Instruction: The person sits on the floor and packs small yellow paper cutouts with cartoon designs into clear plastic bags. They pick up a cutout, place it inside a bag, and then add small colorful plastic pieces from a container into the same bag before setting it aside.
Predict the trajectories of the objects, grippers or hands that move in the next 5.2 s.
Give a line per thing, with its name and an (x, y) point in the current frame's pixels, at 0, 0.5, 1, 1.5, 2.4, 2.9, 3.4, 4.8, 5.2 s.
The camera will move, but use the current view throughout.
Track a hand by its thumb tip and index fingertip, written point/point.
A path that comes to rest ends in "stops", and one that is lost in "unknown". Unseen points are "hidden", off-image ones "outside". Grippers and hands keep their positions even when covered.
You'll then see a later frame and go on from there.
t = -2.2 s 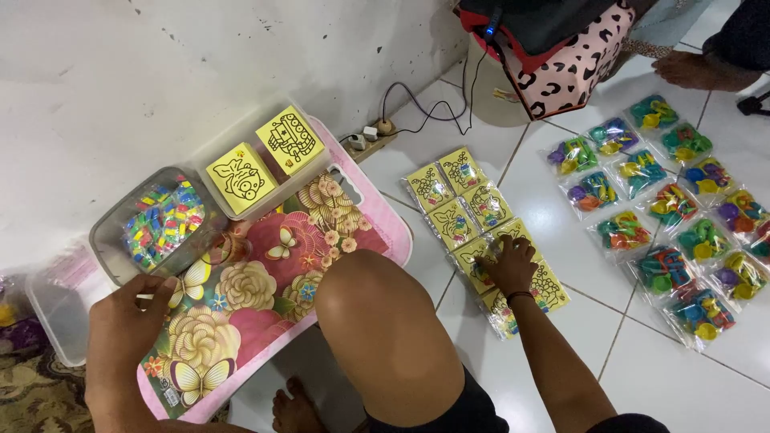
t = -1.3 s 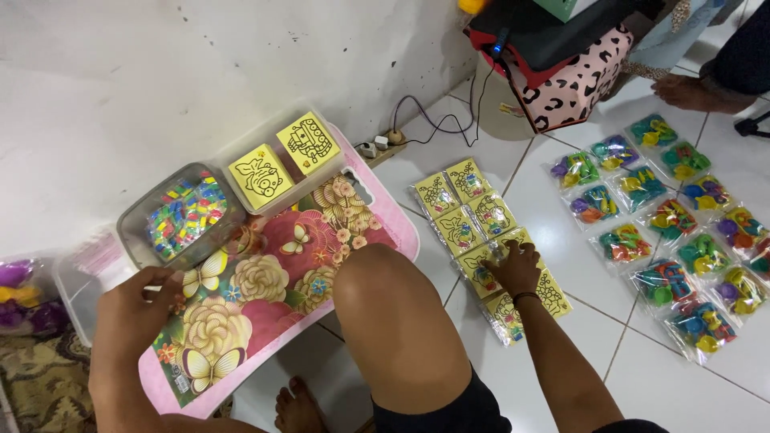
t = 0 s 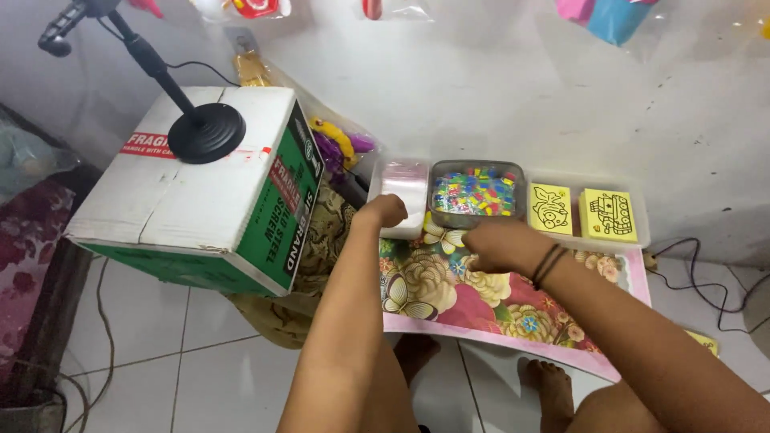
small clear plastic bag: hidden hidden hidden hidden (502, 206) (484, 224) (481, 221) (502, 225) (500, 222)
left hand: (394, 213)/(397, 211) (383, 212)/(383, 214) (385, 210)/(378, 205) (378, 182)/(378, 180) (481, 214)/(497, 183) (475, 228)/(471, 225) (463, 222)/(455, 223) (488, 233)/(483, 209) (481, 221)/(476, 215)
right hand: (476, 271)/(476, 254) (485, 282)/(483, 275) (486, 294)/(490, 285) (478, 290)/(489, 278) (512, 203)/(510, 205) (514, 218)/(507, 215) (513, 206)/(506, 215) (517, 223)/(491, 218) (522, 208)/(496, 219)

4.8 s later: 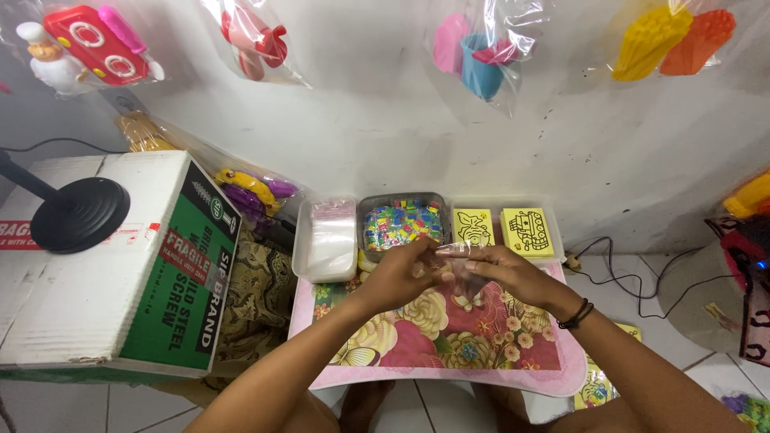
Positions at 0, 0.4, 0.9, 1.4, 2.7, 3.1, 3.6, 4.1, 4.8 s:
yellow card with tank drawing: (527, 231) (527, 231) (527, 231) (527, 231) (505, 245) (500, 227) (498, 229) (497, 242) (484, 262)
small clear plastic bag: (458, 267) (456, 265) (448, 268) (431, 268) (422, 281) (419, 274) (418, 277) (420, 276) (418, 283)
left hand: (445, 277)/(440, 252) (438, 265)/(432, 258) (437, 271)/(430, 262) (428, 262)/(421, 252) (420, 265)/(415, 252) (419, 266)/(414, 249) (416, 264)/(412, 249) (415, 268)/(412, 251) (421, 272)/(420, 257)
right hand: (472, 264)/(448, 258) (475, 251)/(453, 260) (494, 225)/(469, 253) (507, 248)/(525, 246) (528, 228)/(513, 226) (517, 229)/(506, 204) (517, 221)/(513, 200) (502, 226)/(494, 207) (485, 238)/(478, 220)

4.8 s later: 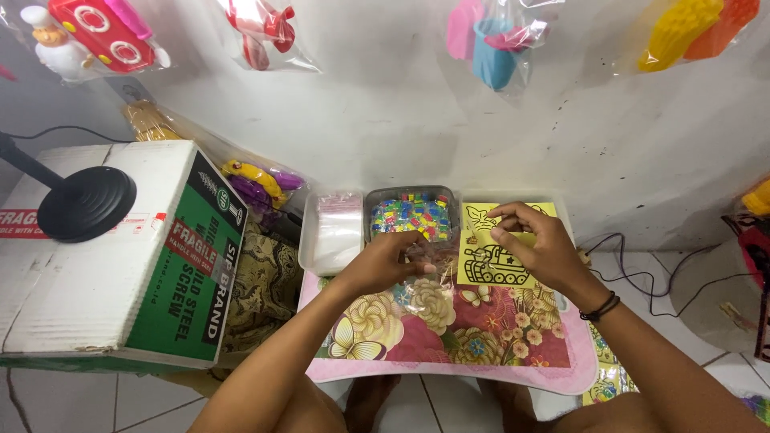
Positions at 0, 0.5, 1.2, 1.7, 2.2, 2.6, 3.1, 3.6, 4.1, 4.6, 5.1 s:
yellow card with tank drawing: (494, 260) (480, 268) (461, 241) (460, 243) (453, 249) (444, 255) (433, 273) (430, 272) (418, 255) (375, 229) (365, 231)
small clear plastic bag: (426, 279) (425, 285) (418, 280) (424, 277) (430, 273) (436, 264) (439, 263) (440, 262) (427, 250) (381, 212) (370, 214)
left hand: (429, 268)/(428, 252) (432, 276)/(434, 263) (427, 245)/(425, 244) (428, 253)/(427, 253) (427, 253)/(425, 251) (429, 254)/(428, 250) (436, 257)/(433, 256) (440, 256)/(436, 253) (415, 251)/(414, 233) (376, 224)/(369, 211) (366, 228)/(359, 215)
right hand: (496, 234)/(489, 216) (483, 260)/(472, 213) (486, 235)/(498, 202) (489, 236)/(493, 216) (487, 238)/(482, 221) (484, 241)/(473, 229) (465, 253)/(460, 249) (461, 260)/(455, 251) (461, 231)/(457, 230) (459, 225)/(446, 207) (420, 242)/(420, 237)

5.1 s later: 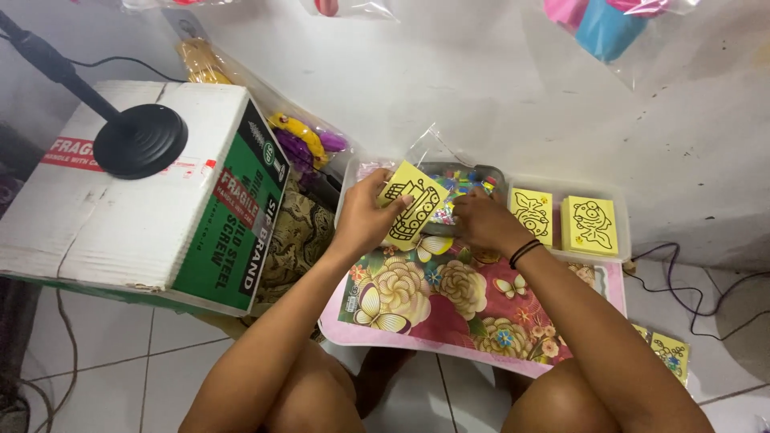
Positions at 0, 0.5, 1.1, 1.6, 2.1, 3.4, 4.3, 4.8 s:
yellow card with tank drawing: (409, 204) (407, 207) (410, 213) (415, 219) (435, 243) (465, 277) (479, 280) (476, 276)
small clear plastic bag: (417, 188) (417, 188) (421, 197) (428, 207) (450, 230) (482, 273) (498, 278) (495, 275)
strip of colorful plastic pieces: hidden hidden (460, 205) (482, 197) (517, 195) (475, 252) (481, 256) (470, 248)
left hand: (412, 202)/(405, 187) (409, 205)/(405, 190) (411, 211)/(407, 194) (415, 220)/(408, 202) (437, 238)/(431, 218) (472, 260)/(470, 258) (463, 266)/(469, 252) (461, 268)/(469, 244)
right hand: (457, 224)/(457, 218) (441, 215)/(452, 224) (460, 218)/(467, 222) (485, 207)/(479, 201) (537, 194)/(551, 155) (507, 256)/(504, 224) (501, 253)/(495, 255) (493, 251)/(490, 252)

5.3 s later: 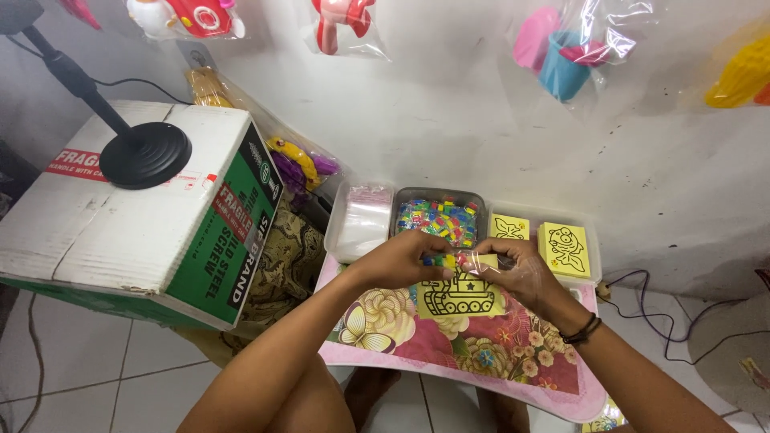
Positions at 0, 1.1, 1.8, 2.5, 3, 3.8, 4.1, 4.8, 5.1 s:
yellow card with tank drawing: (460, 287) (432, 236) (433, 240) (439, 247) (447, 246) (453, 248) stops
small clear plastic bag: (474, 285) (445, 231) (448, 234) (453, 240) (461, 240) (468, 242) stops
strip of colorful plastic pieces: (449, 261) (405, 220) (406, 225) (414, 229) (423, 229) (430, 231) stops
left hand: (446, 276)/(452, 264) (417, 233)/(417, 218) (416, 238)/(419, 226) (420, 240)/(424, 228) (428, 239)/(432, 227) (438, 240)/(440, 228) (439, 240)/(442, 227) stops
right hand: (470, 265)/(466, 265) (492, 224)/(484, 225) (501, 283)/(474, 272) (485, 294)/(470, 284) (486, 282)/(478, 281) (485, 267)/(503, 278) (488, 272)/(491, 273) (468, 318)/(466, 315) (473, 315)/(469, 313)

